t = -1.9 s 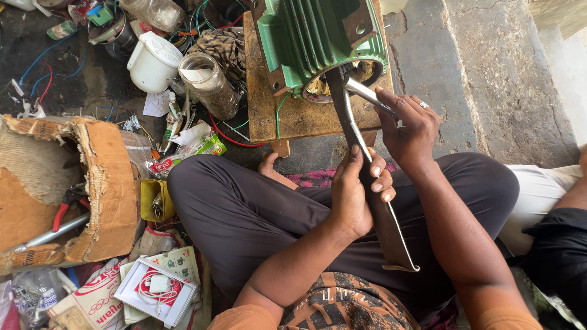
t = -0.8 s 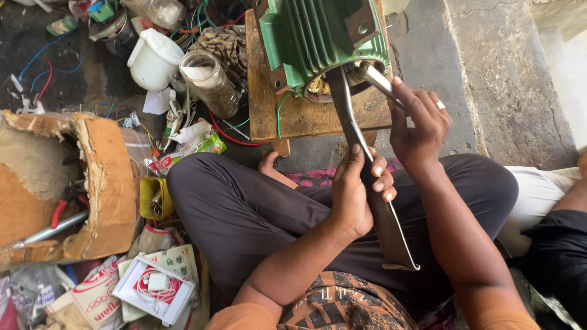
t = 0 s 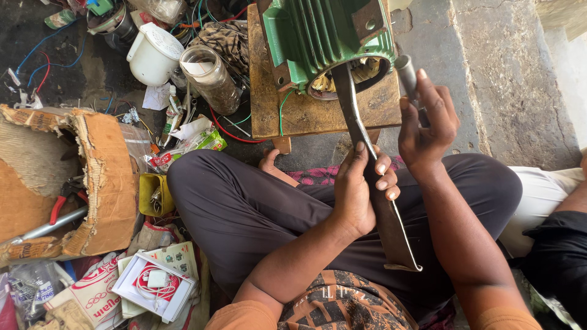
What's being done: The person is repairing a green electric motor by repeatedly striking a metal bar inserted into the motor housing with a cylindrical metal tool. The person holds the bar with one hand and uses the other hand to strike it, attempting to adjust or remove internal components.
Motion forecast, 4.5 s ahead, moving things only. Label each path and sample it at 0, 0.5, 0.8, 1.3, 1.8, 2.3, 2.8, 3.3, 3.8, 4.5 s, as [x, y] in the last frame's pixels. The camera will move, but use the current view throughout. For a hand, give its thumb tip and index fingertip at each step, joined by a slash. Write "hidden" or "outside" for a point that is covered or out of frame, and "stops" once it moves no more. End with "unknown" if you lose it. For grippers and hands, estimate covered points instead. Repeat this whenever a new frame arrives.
long flat bent metal bar: [369, 161] [369, 164] [369, 161] [370, 162] [370, 164] [371, 163] [369, 163] [365, 163] [359, 174] [320, 191]
cylindrical steel rod: [410, 84] [376, 100] [414, 84] [412, 85] [395, 90] [378, 100] [381, 98] [385, 90] [384, 100] [348, 89]
left hand: [358, 142]/[374, 152] [361, 143]/[375, 155] [359, 143]/[374, 152] [359, 142]/[375, 152] [361, 146]/[376, 155] [361, 147]/[376, 156] [359, 146]/[377, 154] [354, 147]/[370, 151] [353, 166]/[368, 176] [315, 194]/[332, 203]
right hand: [407, 98]/[421, 72] [387, 111]/[380, 85] [412, 99]/[425, 74] [409, 99]/[425, 74] [398, 104]/[402, 77] [385, 115]/[380, 86] [387, 112]/[388, 86] [394, 107]/[392, 82] [392, 125]/[394, 96] [350, 104]/[348, 89]

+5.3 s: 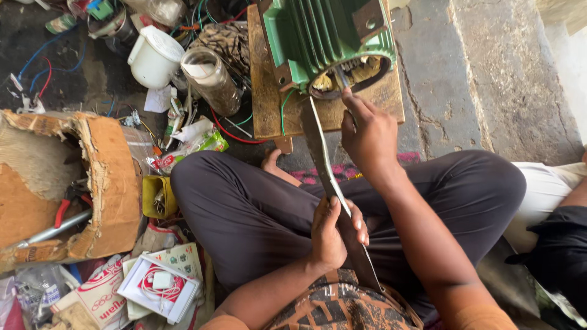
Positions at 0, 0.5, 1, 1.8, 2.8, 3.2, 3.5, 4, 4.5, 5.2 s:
long flat bent metal bar: [335, 194] [345, 195] [365, 166] [369, 158] stops
cylindrical steel rod: [346, 90] [358, 95] [408, 113] [384, 104] [375, 106] stops
left hand: [332, 199]/[348, 207] [349, 205]/[355, 205] [361, 163]/[371, 165] [361, 146]/[374, 148] stops
right hand: [351, 111]/[349, 93] [358, 113]/[365, 75] [414, 138]/[424, 89] [383, 120]/[388, 90] [374, 121]/[378, 93] stops

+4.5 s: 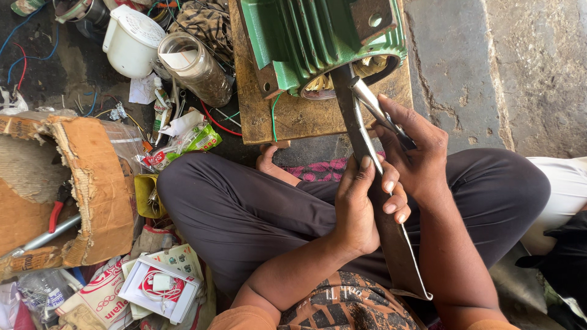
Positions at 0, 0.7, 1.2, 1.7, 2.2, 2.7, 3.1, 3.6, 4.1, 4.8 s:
cylindrical steel rod: [381, 112] [381, 111] [389, 108] [412, 102] [412, 103] [420, 104] stops
right hand: [376, 127]/[383, 97] [377, 128]/[384, 97] [386, 119]/[395, 94] [406, 112]/[417, 90] [405, 113]/[422, 91] [410, 114]/[432, 92] stops

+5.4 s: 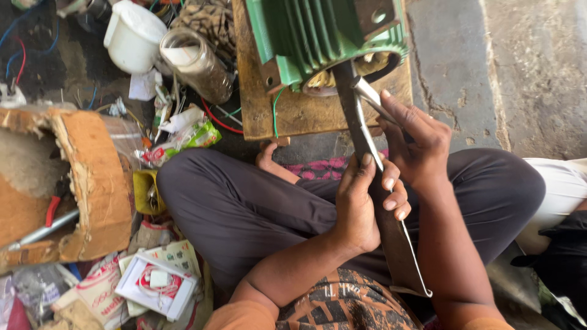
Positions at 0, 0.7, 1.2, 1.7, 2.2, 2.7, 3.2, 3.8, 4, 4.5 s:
cylindrical steel rod: [380, 106] [417, 102] [397, 102] [380, 97] [406, 92] [409, 95] [413, 100] [383, 94] [386, 93] [382, 96]
left hand: [365, 155]/[378, 162] [365, 156]/[380, 163] [365, 156]/[379, 162] [368, 151]/[380, 157] [365, 143]/[378, 150] [367, 147]/[380, 152] [358, 145]/[376, 150] [358, 142]/[377, 159] [358, 143]/[377, 155] [359, 145]/[376, 151]
right hand: [387, 122]/[387, 96] [410, 110]/[428, 88] [396, 110]/[403, 85] [392, 112]/[391, 88] [404, 105]/[418, 78] [402, 106]/[419, 80] [407, 111]/[424, 86] [391, 109]/[392, 85] [395, 112]/[393, 85] [394, 110]/[388, 88]

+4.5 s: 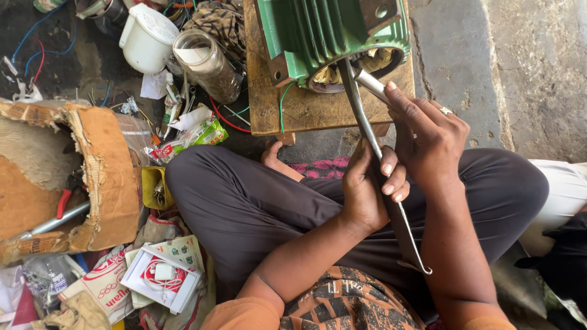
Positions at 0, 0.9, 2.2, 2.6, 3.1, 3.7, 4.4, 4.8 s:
cylindrical steel rod: [382, 93] [376, 91] [373, 93] [373, 93] [378, 88] [390, 86] [381, 89] [416, 84]
left hand: [360, 142]/[377, 148] [361, 138]/[372, 148] [360, 142]/[373, 152] [360, 142]/[374, 152] [362, 141]/[374, 150] [374, 144]/[382, 151] [371, 148]/[381, 158] [367, 145]/[376, 158]
right hand: [394, 108]/[388, 86] [390, 106]/[387, 81] [380, 111]/[378, 84] [380, 113]/[380, 85] [389, 107]/[387, 80] [393, 101]/[402, 75] [391, 104]/[390, 78] [413, 95]/[426, 70]

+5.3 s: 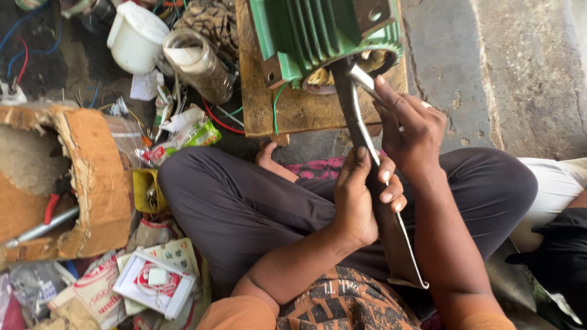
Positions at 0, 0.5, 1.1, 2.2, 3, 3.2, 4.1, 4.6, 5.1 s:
long flat bent metal bar: [370, 163] [368, 162] [367, 165] [291, 174] [234, 73] [250, 60] [259, 51] [260, 50] [253, 52]
cylindrical steel rod: [375, 92] [403, 91] [386, 90] [297, 188] [228, 107] [239, 83] [251, 80] [250, 78] [245, 78]
small yellow-handled tool: hidden hidden hidden [367, 170] [340, 167] [335, 166] [352, 107] [365, 63] [351, 95]
left hand: [360, 151]/[371, 162] [357, 151]/[370, 161] [360, 156]/[370, 166] [290, 192]/[303, 181] [281, 96]/[260, 77] [292, 71]/[269, 33] [294, 69]/[286, 51] stops
right hand: [386, 108]/[379, 86] [401, 102]/[414, 77] [392, 106]/[398, 81] [318, 211]/[315, 192] [343, 164]/[341, 158] [341, 171]/[335, 159] [343, 77]/[343, 69] [339, 75]/[339, 67] [344, 78]/[343, 61]

